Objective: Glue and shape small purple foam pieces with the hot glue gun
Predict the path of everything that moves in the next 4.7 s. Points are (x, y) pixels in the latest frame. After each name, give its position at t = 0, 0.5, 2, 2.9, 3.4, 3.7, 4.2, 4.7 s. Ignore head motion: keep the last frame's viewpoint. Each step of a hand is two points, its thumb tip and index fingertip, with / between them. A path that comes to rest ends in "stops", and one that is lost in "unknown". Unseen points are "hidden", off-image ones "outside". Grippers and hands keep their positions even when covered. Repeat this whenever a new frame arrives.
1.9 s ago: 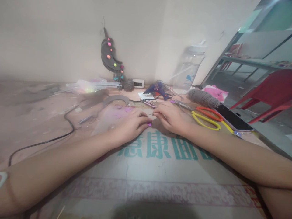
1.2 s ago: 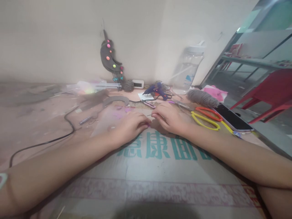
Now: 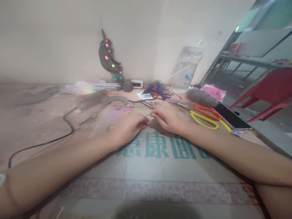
small purple foam heart: (147, 125) (147, 125) (145, 118) (145, 115) stops
left hand: (146, 125)/(148, 125) (146, 125)/(149, 123) (145, 116)/(145, 113) (145, 116)/(143, 123) (145, 115)/(143, 122) (145, 115)/(143, 124) (147, 118)/(143, 127) (144, 114)/(141, 123)
right hand: (152, 115)/(153, 118) (152, 115)/(153, 118) (152, 112)/(151, 116) (153, 111)/(154, 116) (157, 109)/(155, 110) (152, 111)/(152, 114) (150, 114)/(150, 119) (156, 105)/(156, 108)

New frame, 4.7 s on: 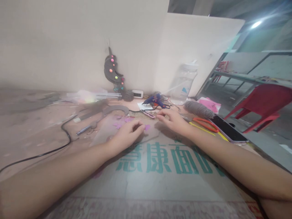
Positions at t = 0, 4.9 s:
blue hot glue gun: (156, 99) (167, 126)
small purple foam heart: (147, 127) (142, 121)
left hand: (146, 126)/(143, 134) (140, 119)/(137, 125)
right hand: (157, 116)/(156, 119) (160, 130)/(163, 130)

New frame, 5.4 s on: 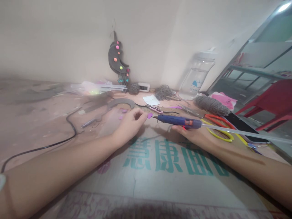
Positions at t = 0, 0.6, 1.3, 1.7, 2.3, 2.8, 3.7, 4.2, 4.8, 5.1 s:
blue hot glue gun: (179, 122) (180, 120) (182, 95) (162, 93) (162, 92) (163, 95) stops
small purple foam heart: (150, 116) (149, 115) (150, 116) (150, 116) (151, 117) (150, 116) (151, 117) (152, 118) (154, 120) (155, 122)
gray yarn strand: (147, 139) (147, 139) (147, 139) (147, 139) (147, 139) (147, 139) (153, 141) (159, 123) stops
left hand: (148, 114)/(144, 120) (147, 114)/(144, 120) (148, 114)/(145, 120) (149, 115)/(145, 120) (149, 115)/(146, 121) (149, 115)/(146, 121) (149, 116)/(147, 121) (150, 116)/(147, 122) (152, 119)/(148, 124) (152, 120)/(149, 126)
right hand: (170, 124)/(168, 121) (170, 122)/(167, 117) (175, 101)/(174, 102) (160, 97)/(161, 97) (163, 100)/(166, 97) (170, 99)/(170, 96) (161, 129)/(157, 133) (166, 123)/(161, 122) (162, 123)/(162, 126) (160, 122)/(161, 125)

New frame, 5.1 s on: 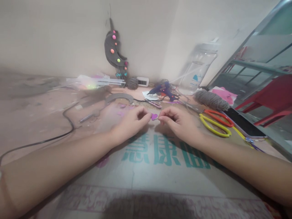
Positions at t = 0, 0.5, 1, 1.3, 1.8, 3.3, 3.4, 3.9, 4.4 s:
left hand: (151, 115)/(148, 121) (152, 117)/(150, 123) (156, 125)/(158, 113) (157, 124)/(159, 117) (154, 123)/(158, 117) (150, 113)/(148, 119) (150, 113)/(149, 119) (151, 113)/(149, 119) (153, 115)/(150, 123)
right hand: (159, 117)/(160, 120) (157, 116)/(155, 115) (158, 114)/(160, 119) (157, 115)/(159, 120) (156, 116)/(158, 121) (158, 117)/(159, 118) (159, 117)/(160, 120) (159, 117)/(158, 124) (157, 117)/(156, 118)

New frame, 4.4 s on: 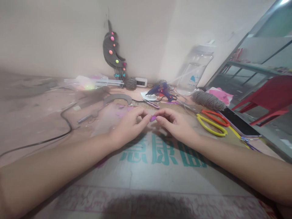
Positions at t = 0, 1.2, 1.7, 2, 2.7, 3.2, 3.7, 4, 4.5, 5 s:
right hand: (155, 117)/(154, 118) (155, 118)/(155, 122) (156, 117)/(158, 118) (156, 118)/(158, 123) (159, 113)/(155, 115) (157, 115)/(158, 121) (158, 115)/(157, 121) (153, 122)/(154, 115) (155, 117)/(157, 119) (155, 116)/(158, 122)

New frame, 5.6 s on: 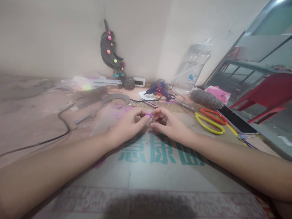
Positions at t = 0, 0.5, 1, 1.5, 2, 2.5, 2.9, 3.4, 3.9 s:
small purple foam heart: (149, 115) (150, 116) (150, 118) (152, 120) (152, 120) (153, 119) (153, 118) (151, 115) (152, 118)
right hand: (150, 123)/(151, 117) (153, 119)/(153, 117) (155, 117)/(152, 115) (152, 120)/(153, 125) (152, 119)/(153, 124) (154, 116)/(156, 125) (153, 117)/(152, 121) (155, 115)/(154, 114) (158, 114)/(157, 120)

